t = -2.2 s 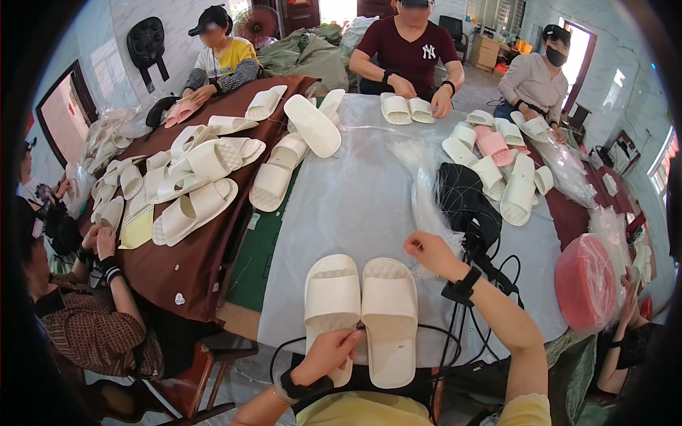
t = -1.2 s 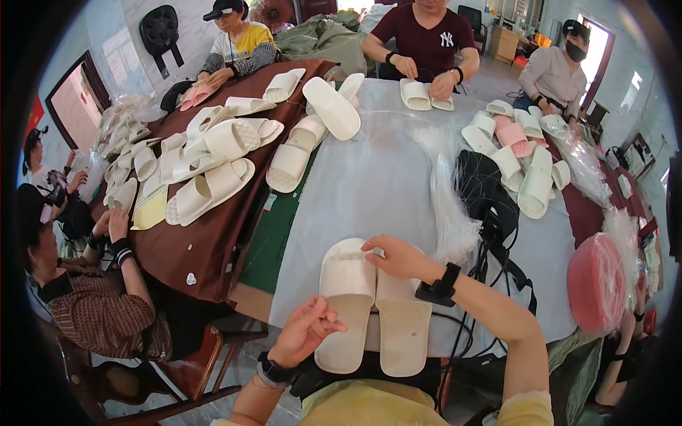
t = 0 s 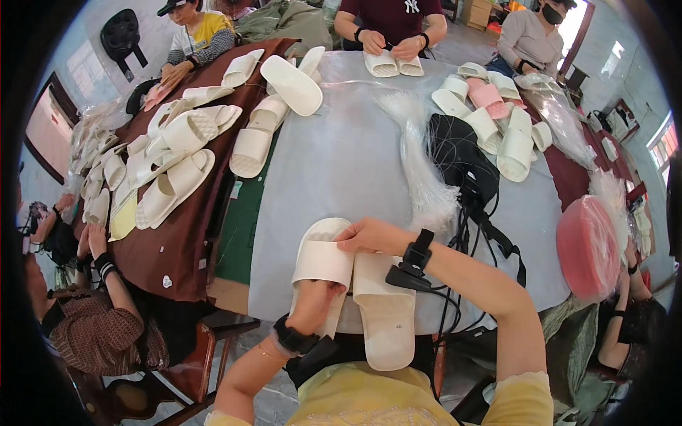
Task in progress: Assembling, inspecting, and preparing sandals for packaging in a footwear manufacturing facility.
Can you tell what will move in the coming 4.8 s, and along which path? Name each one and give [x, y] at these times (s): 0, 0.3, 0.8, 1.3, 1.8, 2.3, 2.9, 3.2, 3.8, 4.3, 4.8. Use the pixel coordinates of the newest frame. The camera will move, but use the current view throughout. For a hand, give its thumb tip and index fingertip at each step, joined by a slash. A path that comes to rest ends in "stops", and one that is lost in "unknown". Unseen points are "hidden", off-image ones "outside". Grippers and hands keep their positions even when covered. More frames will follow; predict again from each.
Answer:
cream slide sandal: [385, 304] [385, 304] [385, 304] [385, 304] [393, 307] [389, 281] [380, 277] stops
left hand: [333, 268]/[336, 263] [294, 314]/[292, 304] [303, 368]/[314, 362] [285, 403]/[293, 401] [363, 356]/[367, 356] [356, 356]/[366, 353] [364, 352]/[358, 336] [356, 299]/[345, 293] [332, 335]/[333, 341] [311, 290]/[321, 294] [333, 275]/[338, 269]
right hand: [342, 246]/[339, 248] [344, 246]/[344, 247] [344, 234]/[345, 239] [347, 237]/[350, 239] [375, 253]/[370, 236] [396, 279]/[388, 230] [388, 279]/[383, 233] [386, 279]/[383, 234] [374, 242]/[364, 231] [348, 244]/[339, 235] [345, 238]/[337, 234]

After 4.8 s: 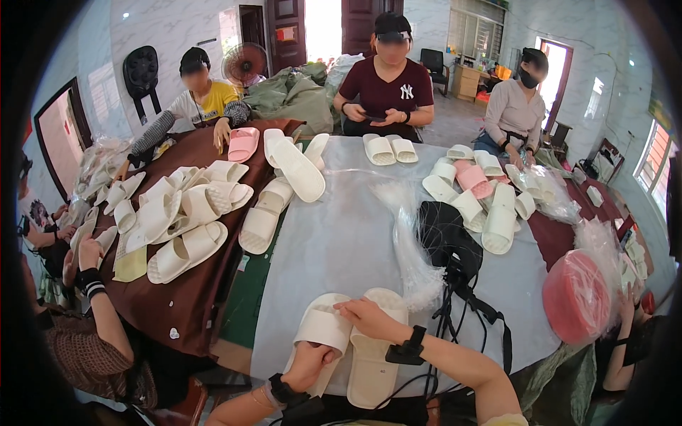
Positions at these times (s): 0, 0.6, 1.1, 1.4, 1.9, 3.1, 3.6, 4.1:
thin clear plastic tie: hidden hidden hidden [341, 302] [363, 291] [351, 305] [349, 305] [345, 311]
left hand: [331, 345]/[336, 339] [330, 320]/[335, 320] [332, 321]/[336, 319] [334, 335]/[335, 325] [333, 334]/[332, 308] [346, 309]/[351, 309] [344, 311]/[348, 308] [341, 311]/[344, 307]
right hand: [343, 313]/[335, 309] [342, 317]/[335, 314] [343, 309]/[336, 303] [349, 305]/[343, 298] [372, 282]/[367, 283] [363, 306]/[362, 304] [364, 307]/[356, 310] [355, 317]/[350, 314]

